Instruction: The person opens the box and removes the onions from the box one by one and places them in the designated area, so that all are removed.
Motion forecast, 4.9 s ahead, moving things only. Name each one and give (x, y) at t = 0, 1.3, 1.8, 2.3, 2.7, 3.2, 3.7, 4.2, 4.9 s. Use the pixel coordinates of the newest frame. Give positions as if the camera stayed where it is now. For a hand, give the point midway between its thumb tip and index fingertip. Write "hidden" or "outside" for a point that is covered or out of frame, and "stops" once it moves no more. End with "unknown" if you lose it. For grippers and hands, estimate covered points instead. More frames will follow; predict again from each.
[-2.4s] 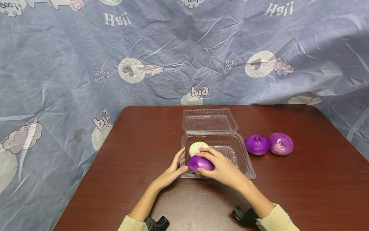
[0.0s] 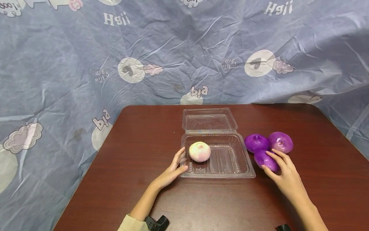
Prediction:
right hand: (268, 160) (262, 165) (262, 165) (260, 161) (250, 157) (227, 150) (207, 149) (201, 148) (198, 151)

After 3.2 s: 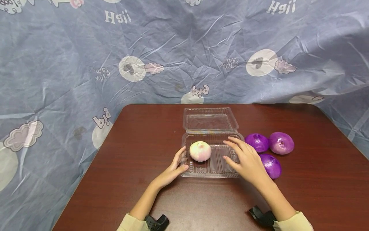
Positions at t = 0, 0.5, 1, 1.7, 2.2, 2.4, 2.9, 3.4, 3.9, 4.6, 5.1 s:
white onion with pink tinge: (200, 151) (200, 151) (200, 151) (199, 152) (201, 151) (202, 151) (208, 149) (218, 146) (233, 146) (261, 149) (283, 154)
right hand: (228, 150) (208, 149) (201, 148) (198, 150) (200, 150) (202, 150) (208, 149) (219, 146) (235, 146) (262, 147) (287, 151)

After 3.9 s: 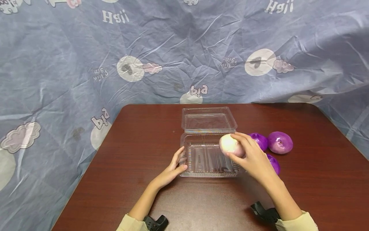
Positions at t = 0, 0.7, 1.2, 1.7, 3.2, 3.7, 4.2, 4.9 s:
white onion with pink tinge: (232, 146) (260, 149) (282, 154) (296, 160) (288, 162) (289, 162) (289, 162) hidden
right hand: (234, 146) (261, 147) (285, 150) (300, 155) (292, 156) (294, 155) (287, 143) (265, 132)

